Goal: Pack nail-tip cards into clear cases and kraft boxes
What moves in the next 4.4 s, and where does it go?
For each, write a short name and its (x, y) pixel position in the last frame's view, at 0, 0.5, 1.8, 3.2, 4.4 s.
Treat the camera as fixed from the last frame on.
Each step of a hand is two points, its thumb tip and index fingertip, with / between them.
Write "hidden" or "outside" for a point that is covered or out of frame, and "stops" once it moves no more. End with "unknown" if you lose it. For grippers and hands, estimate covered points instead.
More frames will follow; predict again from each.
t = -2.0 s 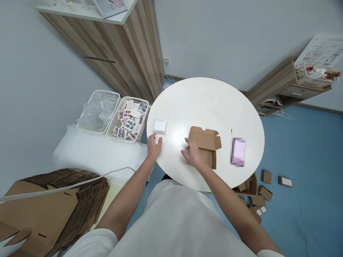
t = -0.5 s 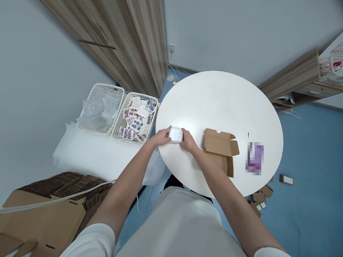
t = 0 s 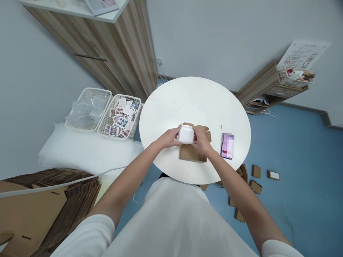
white wrapped nail case: (186, 134) (198, 153) (198, 157) stops
left hand: (181, 144)/(184, 126) (191, 161)/(191, 144) (186, 155)/(186, 147) (184, 136)/(184, 134) (181, 150)/(186, 143)
right hand: (191, 142)/(191, 128) (201, 158)/(199, 146) (206, 159)/(202, 152) (210, 141)/(209, 137) (207, 155)/(206, 146)

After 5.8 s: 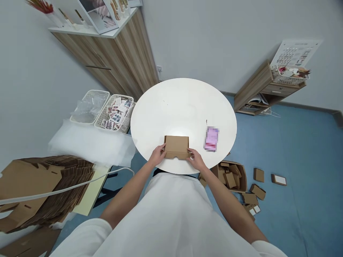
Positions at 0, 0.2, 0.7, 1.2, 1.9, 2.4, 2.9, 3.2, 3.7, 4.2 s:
left hand: (165, 152)/(165, 143) (166, 152)/(164, 143) (165, 156)/(165, 147) (164, 158)/(165, 146) (161, 143)/(161, 142) (162, 142)/(163, 137) (161, 144)/(163, 138) (161, 142)/(162, 138) (160, 145)/(163, 141) (161, 150)/(164, 141)
right hand: (188, 159)/(187, 149) (189, 159)/(188, 148) (186, 159)/(187, 149) (181, 156)/(186, 149) (184, 146)/(183, 145) (184, 141)/(184, 148) (184, 145)/(182, 144) (183, 148)/(185, 142) (182, 153)/(183, 146) (180, 157)/(185, 149)

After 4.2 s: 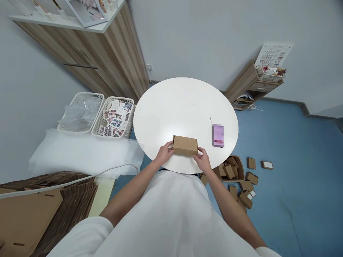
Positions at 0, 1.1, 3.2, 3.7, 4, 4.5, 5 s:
brown kraft mailer box: (185, 146) (185, 149) (221, 168) (241, 176) (237, 173) (237, 173) hidden
left hand: (174, 151)/(175, 142) (179, 156)/(175, 141) (248, 173)/(245, 158) (272, 181)/(271, 168) (262, 177)/(259, 162) (218, 160)/(214, 153) (159, 164)/(157, 158)

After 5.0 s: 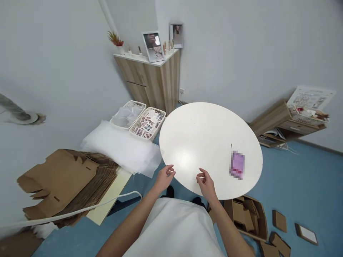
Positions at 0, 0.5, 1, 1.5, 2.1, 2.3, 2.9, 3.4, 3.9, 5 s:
card of dark purple nail tips: hidden hidden hidden hidden hidden hidden (144, 130) (164, 141) (189, 151) (172, 134)
left hand: (175, 171)/(174, 166) (165, 161)/(164, 157) (147, 147)/(145, 144) (134, 131)/(138, 130) (138, 130)/(140, 130) (138, 130)/(141, 130) (138, 129)/(140, 126) (159, 138)/(161, 135) (184, 146)/(186, 145) (167, 136)/(171, 129)
right hand: (199, 176)/(199, 169) (181, 161)/(180, 160) (165, 149)/(163, 146) (146, 133)/(144, 131) (146, 133)/(144, 132) (145, 133)/(143, 133) (147, 130)/(149, 129) (167, 145)/(170, 136) (193, 156)/(195, 147) (174, 138)/(177, 131)

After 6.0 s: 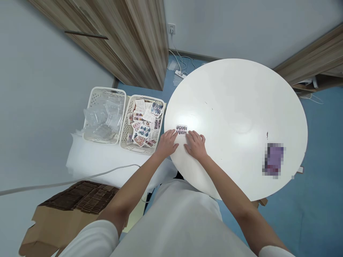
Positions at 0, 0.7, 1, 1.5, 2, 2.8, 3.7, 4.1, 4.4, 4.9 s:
clear plastic case: hidden hidden hidden hidden hidden hidden (92, 133) (110, 150) (145, 183) (211, 206)
left hand: (178, 143)/(178, 132) (179, 144)/(179, 134) (178, 145)/(178, 134) (178, 157)/(177, 146) (145, 183)/(141, 171) (97, 166)/(90, 157) (83, 138)/(81, 131) (104, 153)/(103, 145) (137, 183)/(138, 173) (212, 204)/(212, 189)
right hand: (186, 144)/(186, 134) (181, 146)/(183, 136) (181, 147)/(184, 135) (192, 161)/(189, 152) (173, 173)/(169, 165) (115, 156)/(112, 151) (97, 132)/(96, 127) (111, 147)/(114, 139) (148, 179)/(150, 169) (224, 209)/(221, 197)

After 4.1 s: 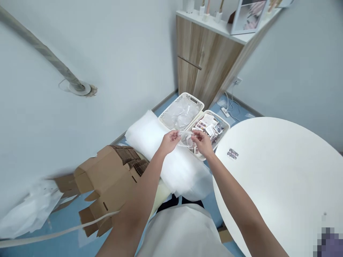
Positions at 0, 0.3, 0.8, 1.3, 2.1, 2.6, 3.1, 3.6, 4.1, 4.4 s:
clear plastic case: (185, 138) (205, 180) (267, 249) outside (302, 248) outside (312, 254) outside outside outside
left hand: (181, 138)/(180, 132) (201, 176)/(200, 168) (273, 245)/(269, 230) (304, 255)/(290, 237) (302, 248)/(290, 233) (312, 251)/(302, 240) (307, 249)/(293, 231) outside/(313, 243) outside/(310, 246) outside/(304, 240)
right hand: (192, 137)/(192, 132) (216, 178)/(214, 171) outside/(281, 247) outside (291, 256)/(305, 241) outside outside outside outside/(316, 251) outside/(313, 248)

